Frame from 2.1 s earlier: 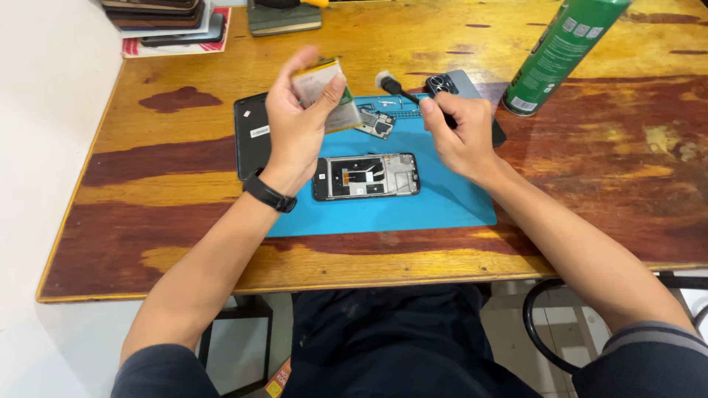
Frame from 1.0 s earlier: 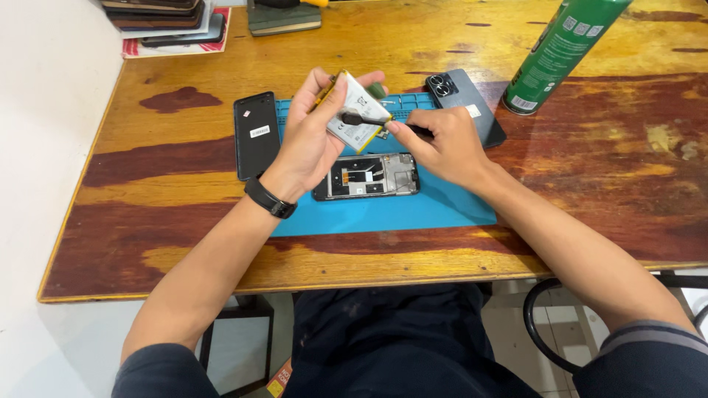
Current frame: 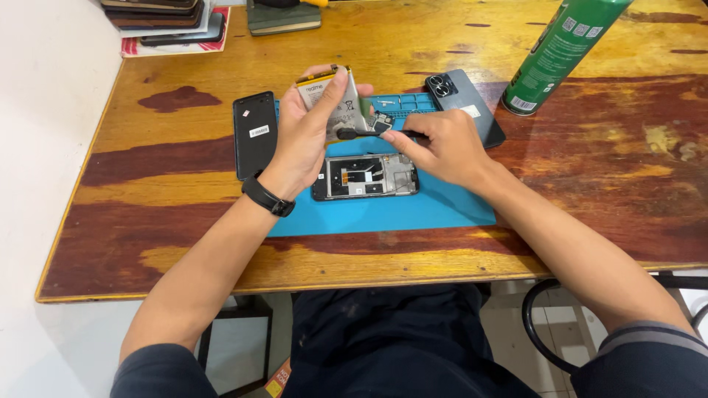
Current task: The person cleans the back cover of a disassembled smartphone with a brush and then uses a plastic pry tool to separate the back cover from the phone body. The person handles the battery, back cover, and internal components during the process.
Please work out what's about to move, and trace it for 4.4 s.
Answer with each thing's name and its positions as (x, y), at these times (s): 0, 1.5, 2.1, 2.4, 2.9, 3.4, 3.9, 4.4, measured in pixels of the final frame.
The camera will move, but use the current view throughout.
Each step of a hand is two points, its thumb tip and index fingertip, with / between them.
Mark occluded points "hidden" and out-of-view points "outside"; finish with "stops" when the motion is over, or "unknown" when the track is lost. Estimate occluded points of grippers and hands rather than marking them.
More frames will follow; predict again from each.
white phone battery with yellow edges: (335, 105) (356, 132) (355, 134) (355, 132) (353, 131) (356, 134) (355, 133) (340, 112)
small black brush: (383, 134) (384, 133) (392, 121) (378, 138) (381, 139) (401, 115) (393, 129) (410, 101)
left hand: (337, 75)/(346, 73) (334, 81)/(373, 92) (330, 79)/(375, 100) (332, 78)/(375, 101) (330, 79)/(373, 101) (351, 90)/(373, 98) (345, 86)/(373, 97) (316, 75)/(342, 71)
right hand: (389, 137)/(408, 141) (388, 136)/(409, 146) (395, 124)/(417, 135) (385, 141)/(407, 149) (387, 146)/(399, 144) (403, 119)/(423, 123) (398, 131)/(416, 134) (410, 105)/(431, 115)

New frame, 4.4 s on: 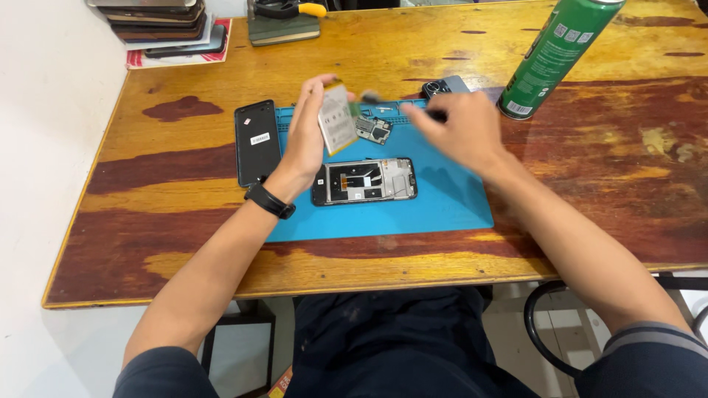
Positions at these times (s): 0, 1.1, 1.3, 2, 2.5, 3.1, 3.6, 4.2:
white phone battery with yellow edges: (337, 119) (326, 144) (326, 144) hidden hidden hidden hidden hidden
small black brush: (406, 107) (388, 114) (383, 125) (394, 122) (382, 128) (387, 151) (388, 155) (373, 173)
black phone back cover with blue rim: (258, 143) (255, 141) (256, 133) (351, 135) (313, 120) (304, 114) (328, 127) (335, 133)
left hand: (314, 85)/(339, 80) (282, 124)/(243, 131) (285, 121)/(247, 118) (348, 101)/(365, 96) (242, 77)/(325, 77) (231, 65)/(330, 66) (289, 77)/(368, 87) (299, 70)/(377, 96)
right hand: (406, 111)/(427, 120) (393, 119)/(407, 124) (387, 129)/(401, 132) (392, 138)/(406, 144) (391, 129)/(418, 148) (391, 152)/(406, 155) (397, 159)/(416, 155) (381, 178)/(406, 166)

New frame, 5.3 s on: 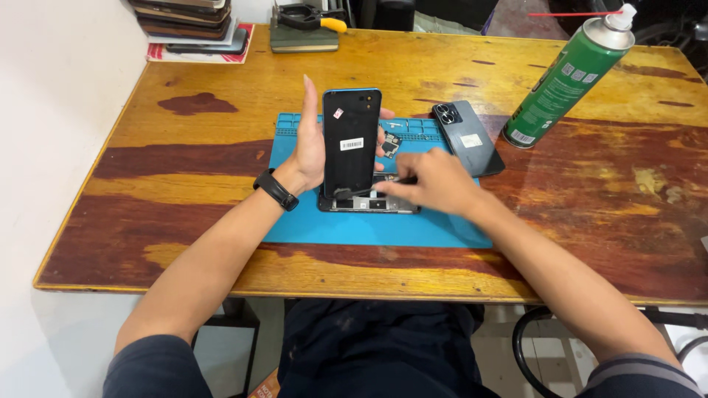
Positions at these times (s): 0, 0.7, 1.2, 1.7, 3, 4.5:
small black brush: (377, 188) (388, 168) (386, 129) (383, 152) (323, 298) (414, 90)
left hand: (300, 78)/(388, 112) (312, 79)/(388, 113) (319, 82)/(397, 117) (327, 87)/(395, 115) (321, 88)/(395, 124) (325, 80)/(387, 107)
right hand: (382, 190)/(412, 185) (392, 172)/(421, 161) (393, 134)/(426, 141) (387, 157)/(415, 151) (412, 370)/(358, 279) (397, 108)/(422, 87)

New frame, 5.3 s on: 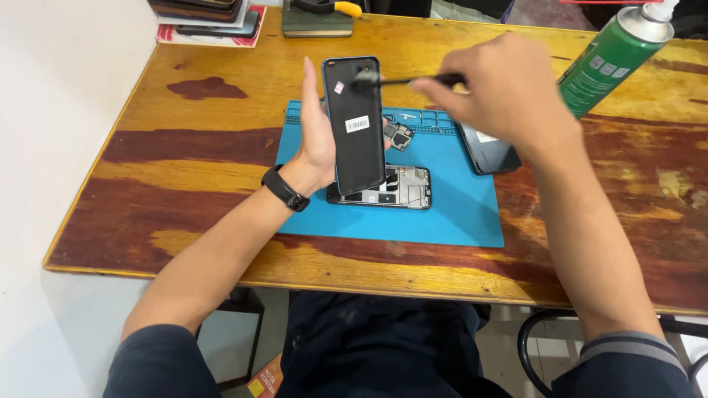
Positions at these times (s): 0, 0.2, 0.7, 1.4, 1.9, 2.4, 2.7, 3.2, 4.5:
small black brush: (407, 81) (398, 87) (395, 113) (411, 151) (393, 137) (412, 126) (408, 134) (400, 150) (420, 169)
black phone back cover with blue rim: (356, 125) (353, 125) (346, 115) (370, 145) stops
left hand: (306, 64)/(385, 86) (299, 63)/(377, 78) (292, 60)/(368, 65) (328, 86)/(401, 112) (331, 82)/(400, 107) (341, 87)/(409, 114) (343, 88)/(408, 112) (347, 89)/(409, 115) (337, 85)/(406, 115)
right hand: (419, 92)/(444, 84) (411, 91)/(433, 89) (409, 122)/(436, 116) (419, 159)/(441, 148) (402, 148)/(422, 140) (414, 134)/(439, 133) (411, 145)/(442, 138) (408, 155)/(436, 144) (415, 175)/(448, 170)

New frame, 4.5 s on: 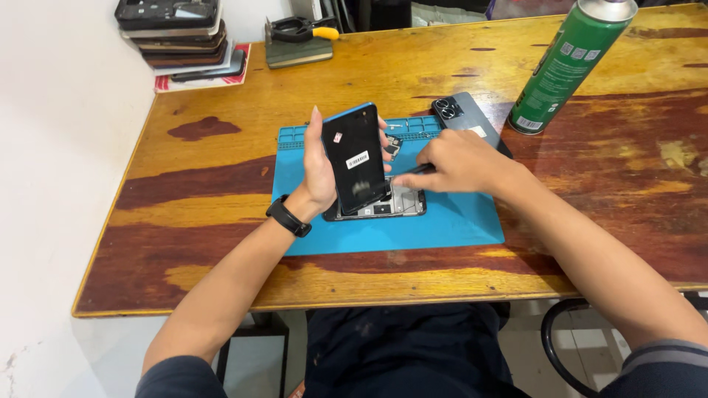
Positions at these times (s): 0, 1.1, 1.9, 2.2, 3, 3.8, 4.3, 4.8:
small black brush: (407, 175) (392, 191) (389, 182) (389, 178) (384, 171) (397, 164) (381, 178) (373, 179)
black phone back cover with blue rim: (355, 158) (359, 159) (339, 149) (328, 140) (312, 127) (301, 130) (302, 131) (344, 151)
left hand: (311, 108)/(383, 126) (315, 109)/(389, 129) (264, 120)/(356, 116) (244, 114)/(340, 110) (219, 107)/(314, 85) (208, 96)/(297, 94) (205, 100)/(299, 97) (271, 113)/(358, 120)
right hand: (402, 181)/(435, 172) (396, 200)/(423, 184) (394, 189)/(416, 169) (394, 186)/(418, 172) (387, 180)/(417, 173) (405, 171)/(441, 159) (388, 188)/(423, 175) (377, 189)/(412, 189)

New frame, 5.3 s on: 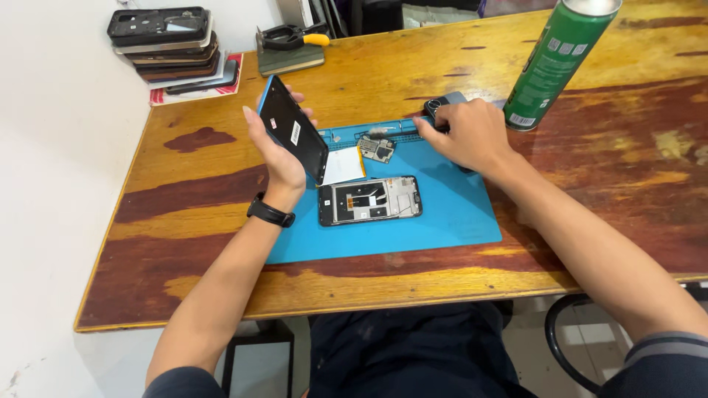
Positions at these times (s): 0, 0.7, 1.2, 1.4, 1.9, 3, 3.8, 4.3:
small black brush: (414, 128) (405, 155) (411, 156) (411, 157) (417, 157) (428, 155) (417, 159) (409, 149)
black phone back cover with blue rim: (293, 130) (314, 136) (325, 138) (328, 138) (329, 136) (310, 135) (313, 133) (319, 137)
left hand: (244, 109)/(288, 88) (279, 112)/(325, 102) (297, 118)/(344, 110) (300, 120)/(346, 109) (302, 119)/(348, 111) (239, 121)/(322, 100) (250, 116)/(329, 103) (254, 116)/(338, 114)
right hand: (417, 121)/(442, 131) (416, 145)/(414, 138) (421, 145)/(421, 138) (424, 142)/(424, 139) (432, 142)/(430, 143) (399, 160)/(405, 155) (425, 168)/(425, 161) (425, 161)/(417, 154)

